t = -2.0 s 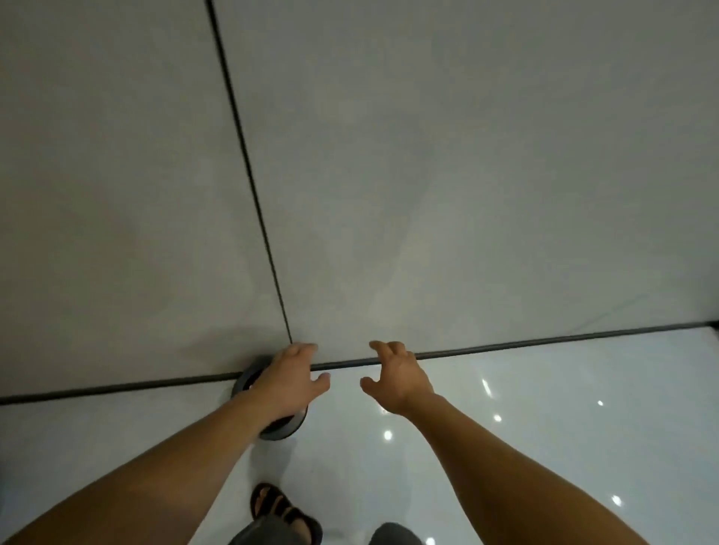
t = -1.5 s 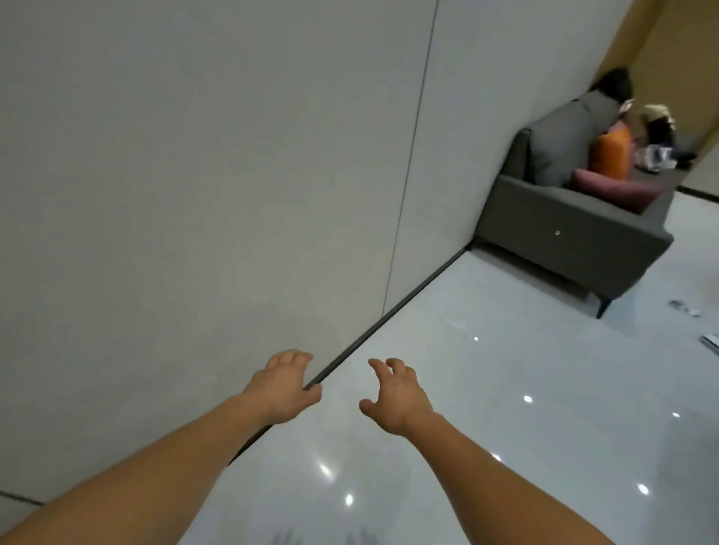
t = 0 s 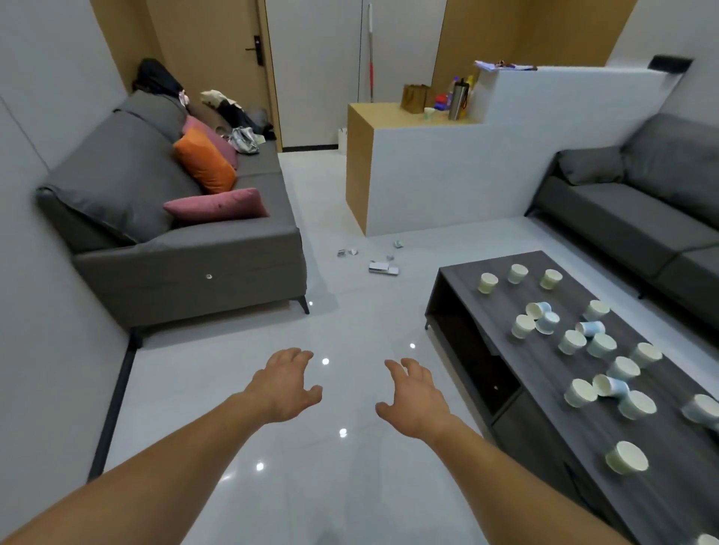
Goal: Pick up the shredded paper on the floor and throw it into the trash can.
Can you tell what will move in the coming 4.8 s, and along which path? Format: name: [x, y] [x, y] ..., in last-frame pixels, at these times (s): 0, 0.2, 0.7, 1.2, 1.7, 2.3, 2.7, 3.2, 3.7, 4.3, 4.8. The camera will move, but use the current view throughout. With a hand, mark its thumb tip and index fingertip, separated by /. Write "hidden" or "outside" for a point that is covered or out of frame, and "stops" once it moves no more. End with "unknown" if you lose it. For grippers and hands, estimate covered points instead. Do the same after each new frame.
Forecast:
flat white cardboard box: [383, 267] [383, 267] [383, 267] [383, 267] [383, 267] [383, 267] [383, 267] [383, 267] [381, 268] [379, 268] [366, 240]
small crumpled lilac paper: [390, 257] [390, 257] [390, 257] [390, 257] [390, 257] [390, 257] [390, 257] [389, 258] [375, 252] hidden hidden
left hand: [321, 383]/[308, 347] [341, 333]/[331, 304] [357, 232]/[350, 217] [383, 188]/[375, 179] [388, 172]/[383, 167] [387, 176]/[377, 177] [381, 224]/[373, 225] [379, 261]/[372, 260] [378, 252]/[374, 251] [369, 271]/[367, 271] [359, 240]/[357, 239]
right hand: [378, 401]/[389, 357] [385, 349]/[395, 314] [387, 248]/[396, 229] [404, 197]/[408, 185] [405, 179]/[409, 170] [407, 185]/[402, 182] [393, 231]/[388, 228] [390, 260]/[386, 259] [378, 252]/[373, 249] [384, 274]/[378, 263] [373, 242]/[365, 236]

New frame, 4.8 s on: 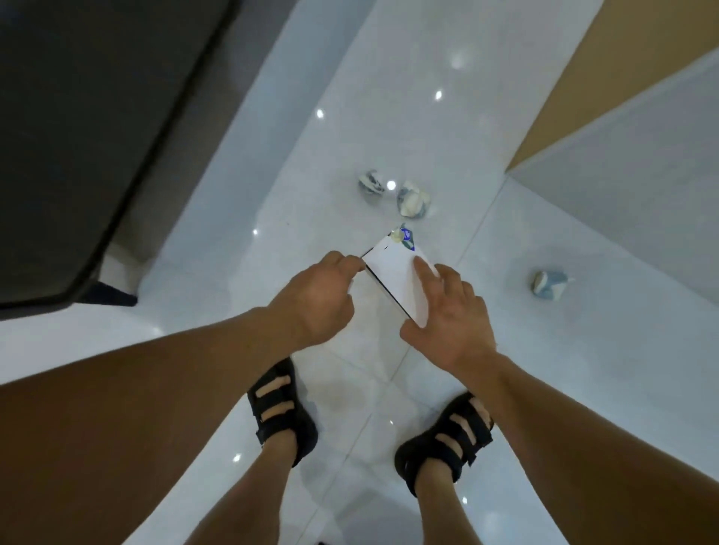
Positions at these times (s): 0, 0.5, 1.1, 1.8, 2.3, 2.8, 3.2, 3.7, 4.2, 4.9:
flat white cardboard box: [404, 279] hidden hidden hidden hidden hidden hidden hidden hidden outside

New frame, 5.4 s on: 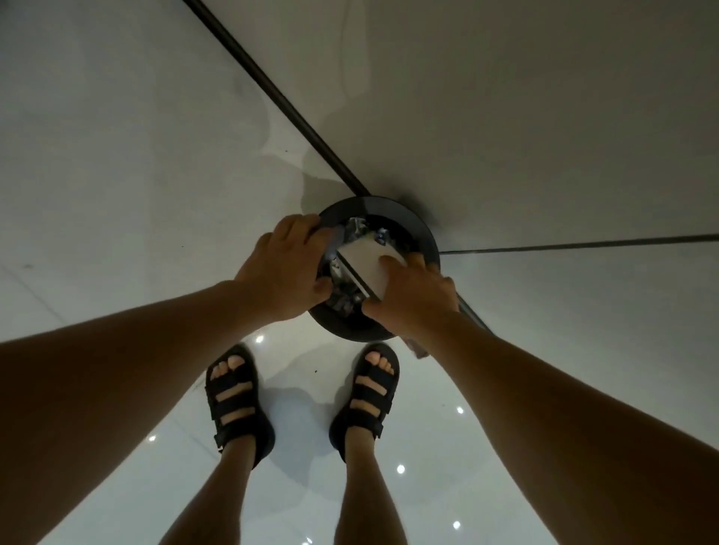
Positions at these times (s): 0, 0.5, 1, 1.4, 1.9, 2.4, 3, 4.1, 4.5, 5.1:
flat white cardboard box: [375, 273] [374, 271] [364, 266] [361, 241] [355, 247] [380, 247] [380, 247] hidden hidden hidden
left hand: [330, 281]/[328, 225] [329, 282]/[324, 233] [317, 288]/[312, 241] [319, 275]/[311, 225] [323, 291]/[318, 239] [333, 291]/[328, 236] [349, 296]/[354, 213] unknown
right hand: [362, 299]/[383, 259] [378, 335]/[395, 285] [353, 316]/[381, 272] [350, 234]/[372, 192] [354, 268]/[374, 215] [356, 311]/[381, 267] [405, 327]/[446, 264] unknown

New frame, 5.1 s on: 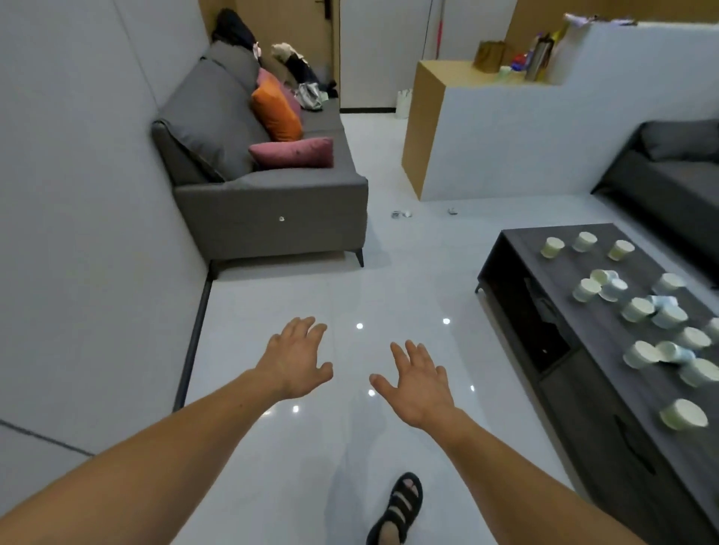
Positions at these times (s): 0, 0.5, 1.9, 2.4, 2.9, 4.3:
crushed white and blue paper cup: [407, 214] [407, 214] [407, 214] [407, 214] [407, 214] [399, 229]
left hand: [332, 361]/[322, 319] [399, 250]/[389, 226] [427, 121]/[419, 115] [412, 119]/[402, 117] [404, 162]/[394, 163] [399, 218]/[394, 219]
right hand: [374, 372]/[396, 340] [443, 255]/[458, 240] [454, 132]/[459, 127] [434, 128]/[433, 125] [418, 167]/[413, 166] [404, 213]/[396, 207]

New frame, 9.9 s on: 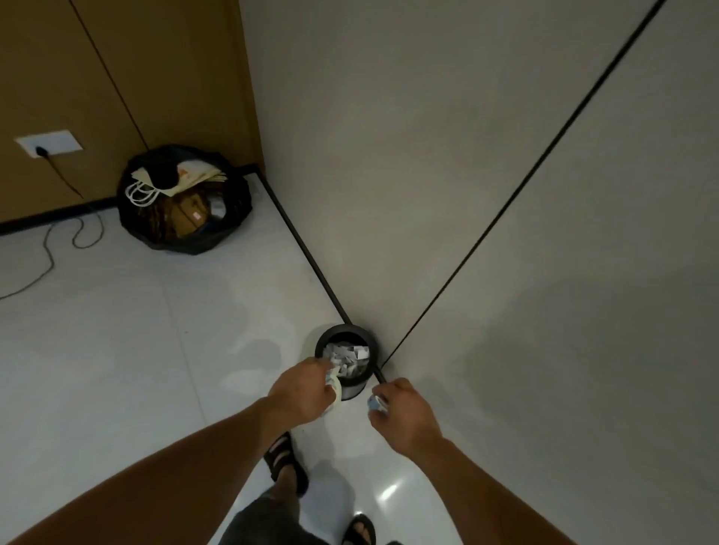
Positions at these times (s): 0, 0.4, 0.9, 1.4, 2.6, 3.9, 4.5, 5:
crushed white and blue paper cup: [333, 385] [334, 340] [334, 337] [334, 337] hidden hidden hidden hidden
tightly crumpled blue and white paper cup: [377, 403] [356, 345] [343, 336] [343, 336] hidden hidden hidden hidden
left hand: [331, 384]/[332, 361] [332, 337]/[332, 333] [338, 355]/[332, 339] [334, 331]/[323, 311] outside unknown
right hand: [372, 409]/[372, 396] [351, 341]/[354, 341] [339, 344]/[345, 330] [347, 338]/[354, 321] outside unknown

